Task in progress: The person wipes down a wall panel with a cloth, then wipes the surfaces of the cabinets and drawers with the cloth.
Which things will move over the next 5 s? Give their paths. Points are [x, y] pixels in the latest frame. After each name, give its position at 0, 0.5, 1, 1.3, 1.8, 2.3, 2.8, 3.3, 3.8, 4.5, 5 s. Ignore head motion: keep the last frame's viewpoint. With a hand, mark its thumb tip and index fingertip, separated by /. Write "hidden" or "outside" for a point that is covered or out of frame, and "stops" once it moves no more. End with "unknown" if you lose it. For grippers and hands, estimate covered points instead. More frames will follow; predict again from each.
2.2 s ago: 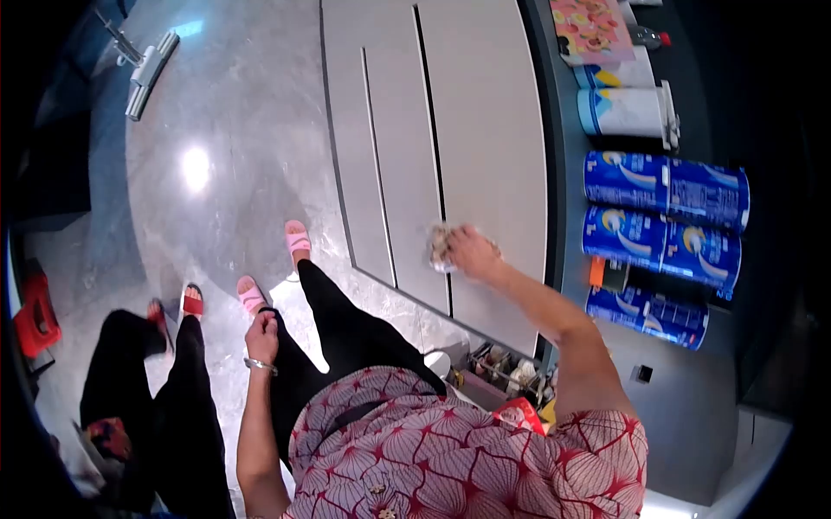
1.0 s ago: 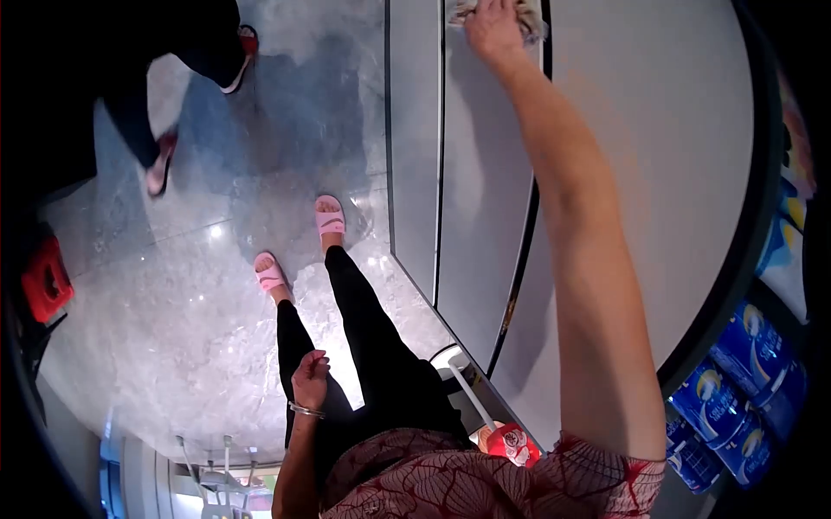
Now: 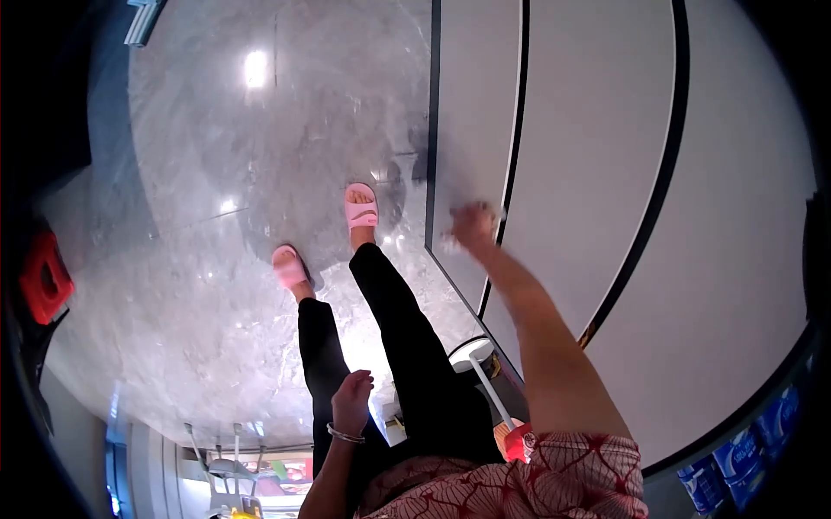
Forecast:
striped beige cloth: [465, 231] [500, 93] [509, 299] [586, 354] [686, 459] [704, 487] [721, 462] [725, 466] [730, 457] hidden hidden
left hand: [365, 382]/[365, 373] [379, 377]/[379, 367] [348, 429]/[345, 417] [341, 439]/[339, 421] [353, 459]/[347, 440] [393, 481]/[388, 462] [380, 472]/[375, 454] [416, 437]/[410, 422] [513, 426]/[511, 414] [539, 374]/[537, 364] [542, 312]/[535, 298]
right hand: [457, 224]/[460, 221] [480, 101]/[482, 93] [495, 305]/[504, 299] [586, 373]/[582, 357] [660, 468]/[671, 465] [682, 486]/[705, 498] [696, 466]/[732, 471] [701, 475]/[738, 466] [697, 469]/[737, 461] unknown

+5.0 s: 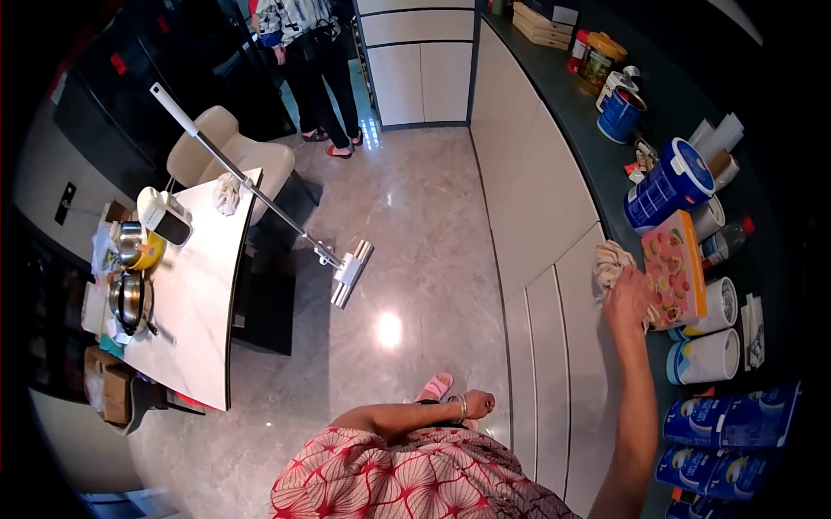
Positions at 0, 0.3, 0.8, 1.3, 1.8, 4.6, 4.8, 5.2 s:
striped beige cloth: [617, 270] [609, 237] [631, 334] [623, 510] [633, 512] [601, 333] [532, 363] [483, 354]
left hand: [491, 409]/[491, 408] [489, 403]/[490, 402] [568, 381]/[579, 372] [637, 424]/[653, 411] [634, 426]/[653, 409] outside [446, 340]/[449, 325] [368, 349]/[367, 348]
right hand: [617, 289]/[628, 271] [610, 242]/[618, 242] [627, 352]/[635, 342] outside outside [595, 349]/[598, 324] [536, 371]/[535, 355] [491, 417]/[499, 404]

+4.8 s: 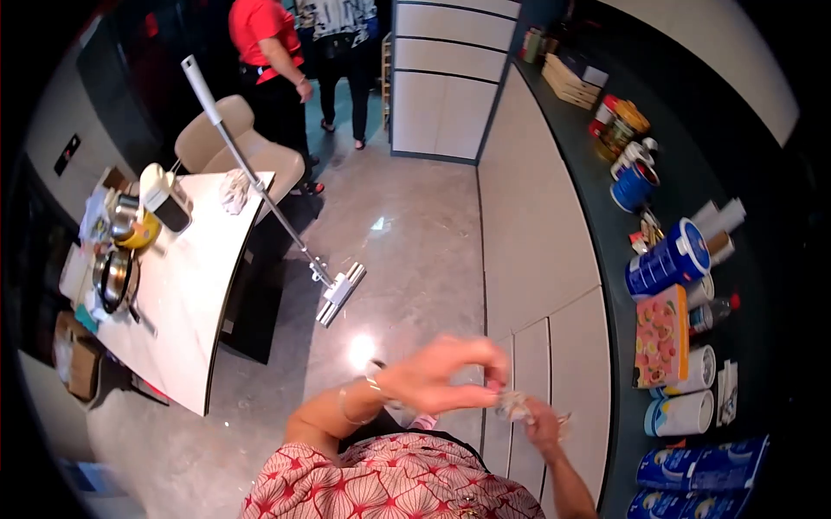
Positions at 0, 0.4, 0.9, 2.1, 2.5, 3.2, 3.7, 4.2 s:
striped beige cloth: [522, 409] [475, 396] [420, 377] hidden [440, 390] [534, 383] [591, 243] [605, 265]
left hand: [501, 398]/[499, 384] [376, 383]/[374, 382] [283, 338]/[281, 342] [338, 362]/[346, 360] [362, 369]/[365, 366] [413, 387]/[416, 385] [416, 353]/[418, 350] [433, 339]/[436, 340]
right hand: [525, 417]/[526, 401] [474, 454]/[482, 443] [417, 386]/[428, 381] [433, 433]/[442, 427] [433, 399]/[447, 392] [521, 399]/[544, 392] [587, 264]/[608, 251] [600, 286]/[609, 278]

